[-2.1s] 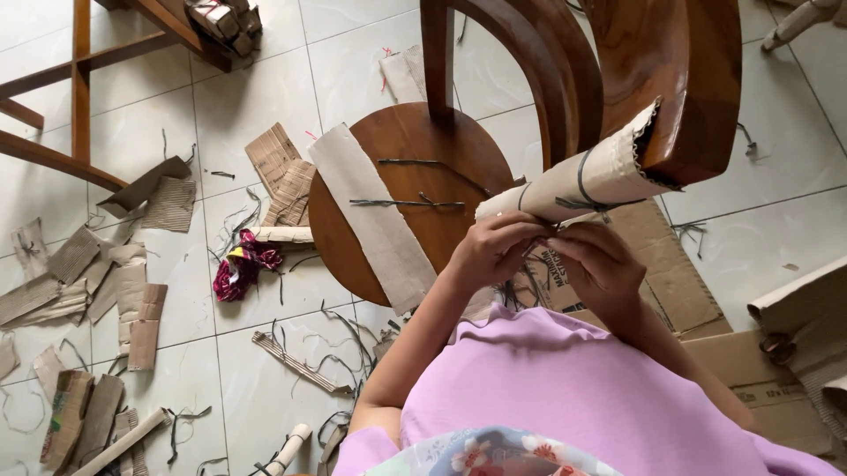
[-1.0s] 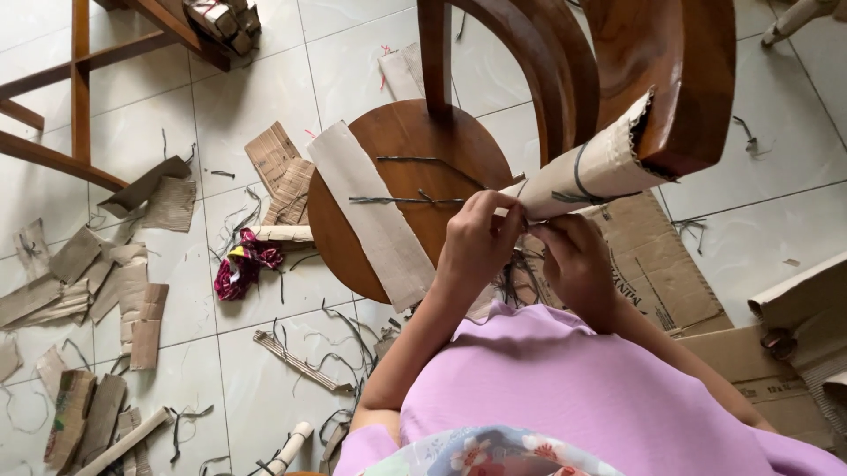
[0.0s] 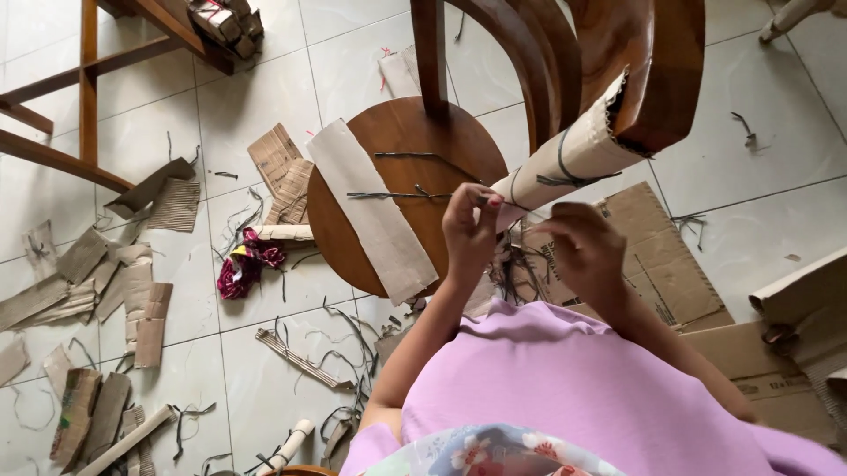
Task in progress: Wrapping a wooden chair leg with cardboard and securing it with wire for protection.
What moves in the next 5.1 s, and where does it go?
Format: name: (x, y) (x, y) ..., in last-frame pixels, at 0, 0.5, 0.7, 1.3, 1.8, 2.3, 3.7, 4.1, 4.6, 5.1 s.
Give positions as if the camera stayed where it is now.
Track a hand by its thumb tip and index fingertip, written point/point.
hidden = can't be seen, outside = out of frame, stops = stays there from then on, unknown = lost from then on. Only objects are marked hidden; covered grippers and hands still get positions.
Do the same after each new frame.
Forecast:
left hand: (497, 193)/(492, 206) (504, 198)/(500, 206) (501, 194)/(499, 202) (502, 187)/(498, 199) (523, 204)/(518, 207) (519, 200)/(512, 200) (519, 214)/(504, 187) (519, 216)/(501, 198) (518, 213)/(501, 194) (522, 215)/(495, 199)
right hand: (556, 220)/(540, 228) (558, 215)/(546, 218) (541, 227)/(531, 230) (555, 216)/(530, 228) (539, 210)/(516, 223) (533, 226)/(515, 231) (529, 210)/(522, 204) (530, 209)/(521, 202) (530, 209)/(517, 203) (529, 216)/(525, 217)

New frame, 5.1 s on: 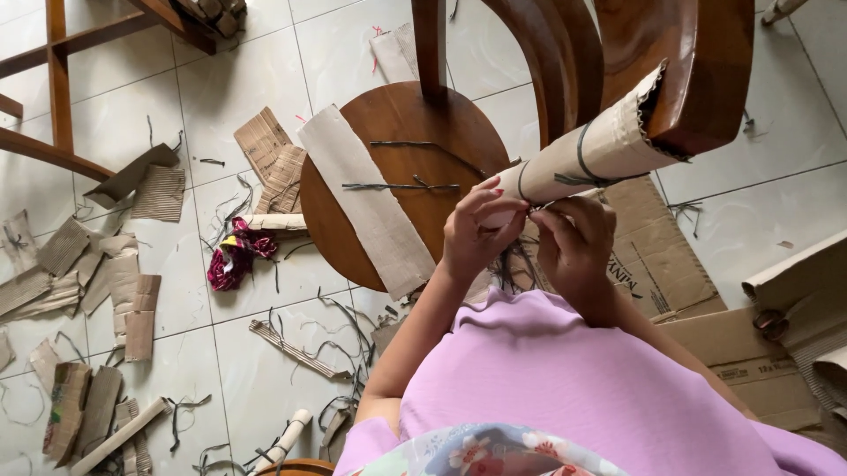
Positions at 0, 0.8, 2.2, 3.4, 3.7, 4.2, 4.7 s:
left hand: (531, 212)/(504, 196) (525, 207)/(496, 188) (530, 210)/(505, 222) (532, 214)/(493, 210) (522, 210)/(487, 171) (518, 209)/(494, 210) (486, 212)/(474, 195)
right hand: (539, 213)/(535, 215) (532, 212)/(542, 206) (539, 201)/(536, 201) (540, 206)/(536, 210) (535, 206)/(535, 214) (538, 200)/(539, 209) (498, 255)/(503, 252)

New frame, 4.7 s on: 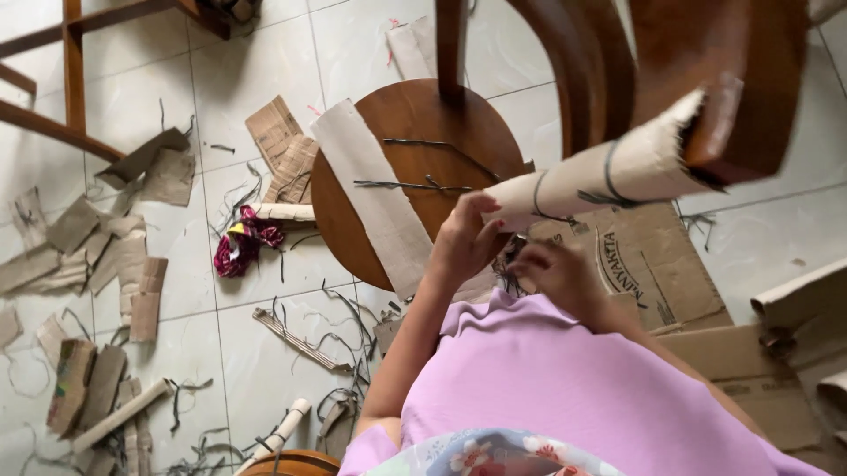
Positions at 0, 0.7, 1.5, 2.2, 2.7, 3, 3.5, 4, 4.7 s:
dark wire tie: (443, 144) (443, 144) (454, 242) (559, 252) (594, 226) (537, 179) (503, 211) (502, 210) (502, 227)
long pale cardboard strip: (377, 198) (377, 198) (373, 208) (384, 214) stops
left hand: (501, 221)/(489, 203) (431, 225)/(432, 219) (444, 232)/(457, 217) (556, 235)/(533, 182) (537, 230)/(524, 190) (541, 231)/(524, 189) (491, 191)/(510, 194) (490, 193)/(495, 189) (503, 223)/(505, 223)
right hand: (510, 264)/(515, 261) (453, 208)/(466, 174) (463, 258)/(459, 239) (606, 275)/(600, 281) (672, 238)/(670, 231) (605, 209)/(613, 230) (582, 198)/(590, 218) (565, 208)/(572, 228) (554, 228)/(563, 253)

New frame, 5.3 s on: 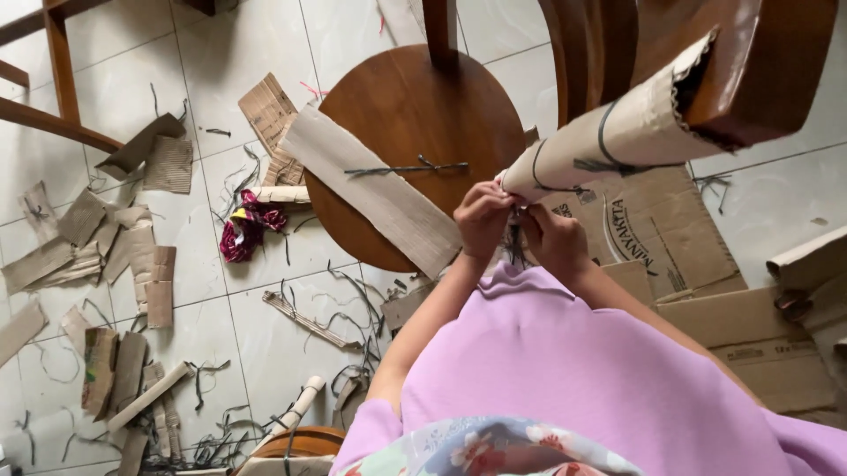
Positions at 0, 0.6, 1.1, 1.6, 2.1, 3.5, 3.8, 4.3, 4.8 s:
left hand: (518, 193)/(513, 200) (514, 204)/(517, 206) (522, 202)/(520, 200) (519, 200)/(519, 203) (517, 207)/(525, 211) (505, 200)/(503, 203) (497, 206)/(496, 196) (502, 204)/(504, 203) (507, 197)/(503, 199)
right hand: (522, 214)/(533, 219) (521, 200)/(534, 208) (526, 224)/(529, 226) (519, 228)/(521, 231) (517, 221)/(520, 220) (518, 212)/(512, 205) (520, 207)/(523, 207) (516, 212)/(517, 207) (510, 213)/(516, 214)

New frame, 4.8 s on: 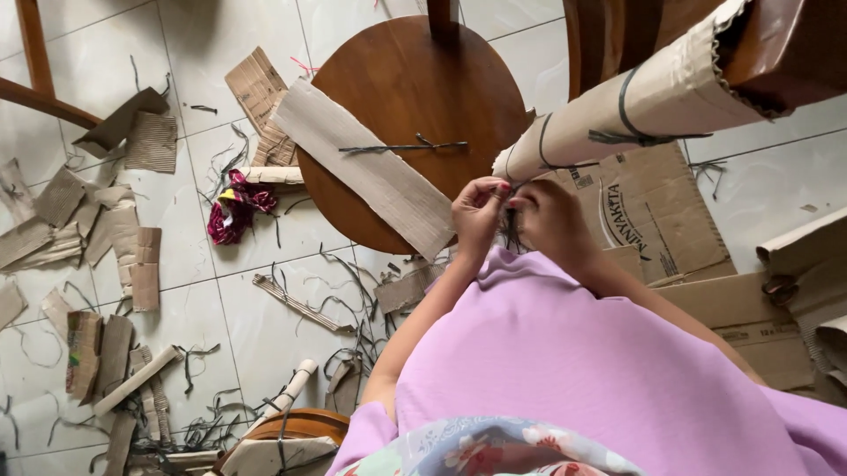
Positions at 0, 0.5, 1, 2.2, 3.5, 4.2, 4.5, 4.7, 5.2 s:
left hand: (508, 181)/(503, 183) (499, 167)/(496, 176) (496, 157)/(496, 163) (506, 174)/(500, 170) (511, 188)/(487, 173) (507, 185)/(476, 178) (503, 181)/(476, 159) (506, 184)/(484, 170) (508, 192)/(504, 198)
right hand: (511, 198)/(517, 198) (510, 203)/(514, 202) (522, 205)/(522, 206) (516, 197)/(511, 200) (515, 190)/(506, 184) (512, 183)/(513, 184) stops

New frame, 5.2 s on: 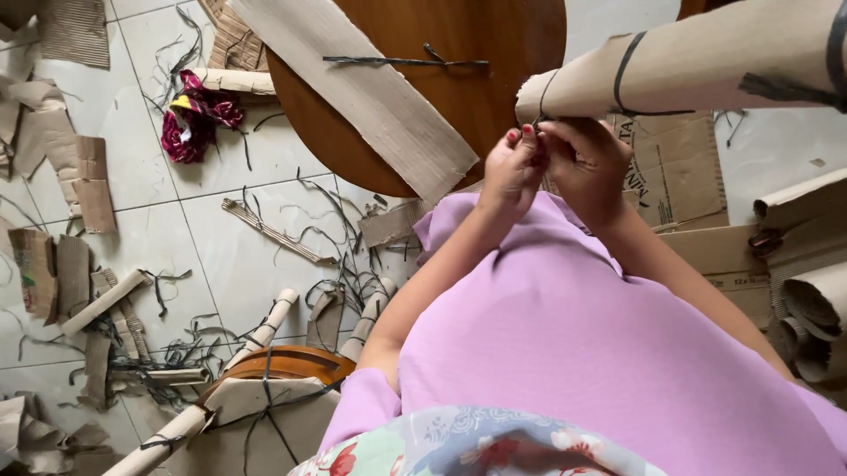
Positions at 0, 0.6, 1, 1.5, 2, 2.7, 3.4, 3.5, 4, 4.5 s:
bunch of dark wire scraps: hidden hidden hidden hidden (513, 155) (497, 220) (462, 238) (462, 236) (470, 231) (459, 240)
left hand: (527, 127)/(521, 135) (444, 80)/(433, 93) (509, 195)/(495, 189) (492, 275)/(490, 270) (465, 269)/(466, 265) (476, 235)/(475, 223) (463, 229)/(476, 233) (463, 229)/(476, 233) (469, 222)/(477, 218) (455, 227)/(464, 236)
right hand: (552, 124)/(544, 131) (570, 122)/(574, 120) (555, 205)/(556, 198) (522, 238)/(523, 236) (506, 176)/(509, 175) (491, 230)/(491, 229) (502, 171)/(516, 165) (501, 172)/(507, 170) (480, 248)/(475, 248) (492, 173)/(495, 172)

